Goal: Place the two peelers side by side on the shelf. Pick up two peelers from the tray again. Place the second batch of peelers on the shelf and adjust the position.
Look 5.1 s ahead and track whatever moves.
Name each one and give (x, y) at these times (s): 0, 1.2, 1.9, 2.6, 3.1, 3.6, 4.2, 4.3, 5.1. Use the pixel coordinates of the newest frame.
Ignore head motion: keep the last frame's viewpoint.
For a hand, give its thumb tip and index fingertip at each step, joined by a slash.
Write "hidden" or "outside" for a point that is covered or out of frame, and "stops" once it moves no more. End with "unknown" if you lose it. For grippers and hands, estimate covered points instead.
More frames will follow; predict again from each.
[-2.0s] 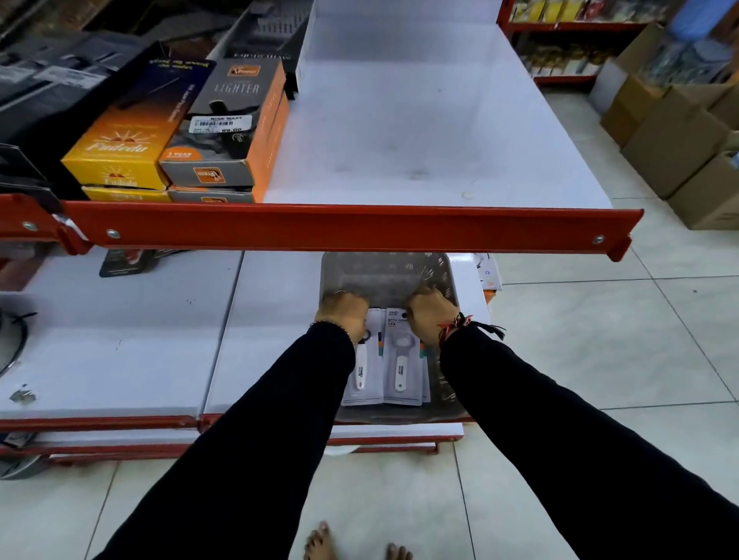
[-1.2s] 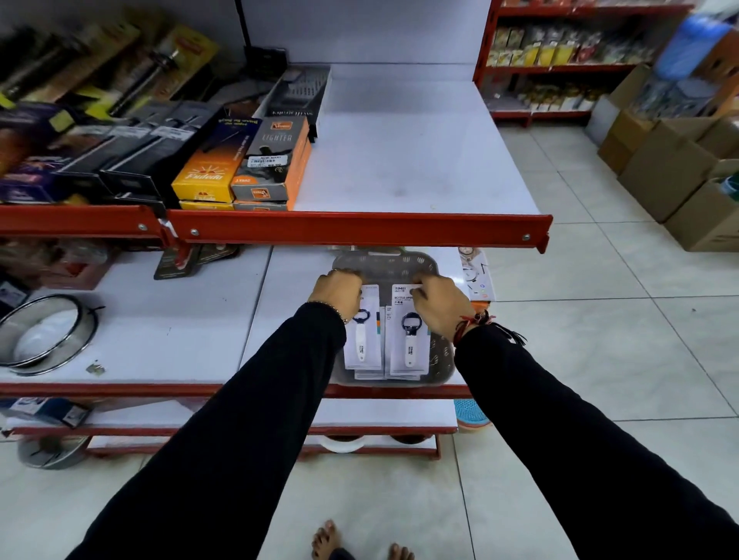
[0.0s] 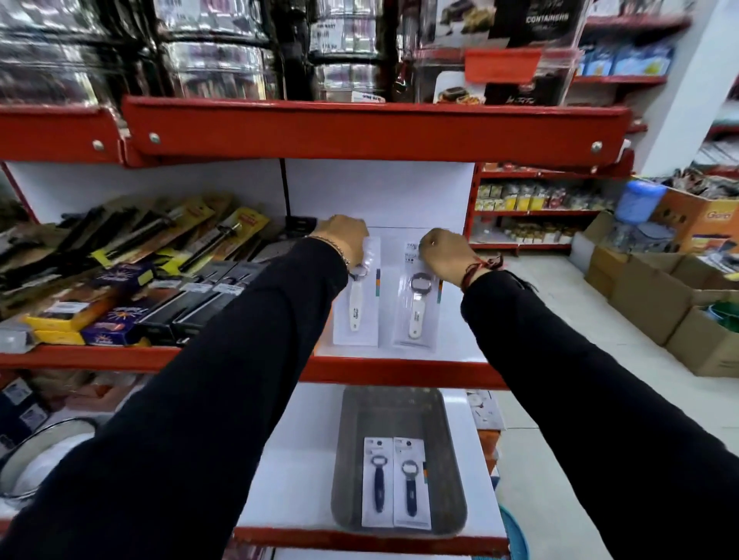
packaged white-handled peeler: (357, 294) (353, 331) stops
packaged white-handled peeler: (418, 297) (399, 333) stops
packaged dark-handled peeler: (378, 481) (378, 481) (378, 481) (377, 484) (381, 475) (420, 449) (443, 303) (442, 312) (435, 340)
packaged dark-handled peeler: (411, 483) (411, 483) (411, 483) (412, 482) (427, 470) (492, 432) (497, 303) (491, 312) (476, 340)
left hand: (350, 253)/(354, 244) (377, 300)/(379, 292) (376, 441)/(374, 438) (376, 445)/(376, 431) (371, 434)/(381, 418) (407, 371)/(413, 349) (433, 265)/(435, 252) (432, 277)/(433, 266) (412, 291)/(421, 278)
right hand: (425, 250)/(423, 264) (413, 297)/(416, 302) (414, 442)/(414, 439) (410, 438)/(412, 430) (433, 422)/(421, 409) (500, 353)/(482, 346) (498, 256)/(491, 266) (492, 266)/(488, 276) (469, 297)/(458, 288)

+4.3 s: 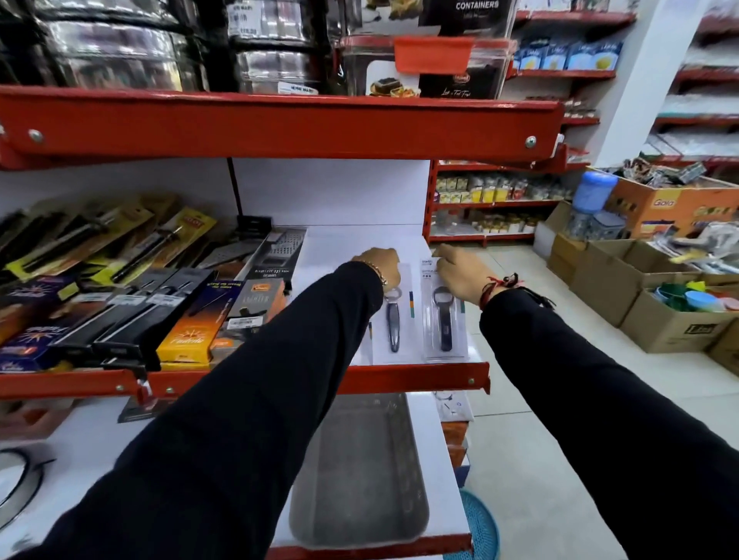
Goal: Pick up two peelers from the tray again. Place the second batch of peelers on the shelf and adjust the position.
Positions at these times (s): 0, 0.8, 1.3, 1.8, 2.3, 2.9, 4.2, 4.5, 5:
packaged dark-handled peeler: (394, 314) (386, 342) stops
packaged dark-handled peeler: (443, 311) (431, 338) stops
left hand: (385, 277)/(387, 265) (365, 293)/(374, 279) (310, 365)/(300, 320) (304, 362)/(302, 321) (309, 359)/(301, 319) (323, 349)/(308, 310) (396, 358)/(387, 324) stops
right hand: (444, 263)/(440, 274) (423, 295)/(414, 287) (357, 356)/(355, 318) (346, 358)/(349, 324) (350, 358)/(349, 323) (355, 335)/(357, 298) (427, 347)/(425, 319) stops

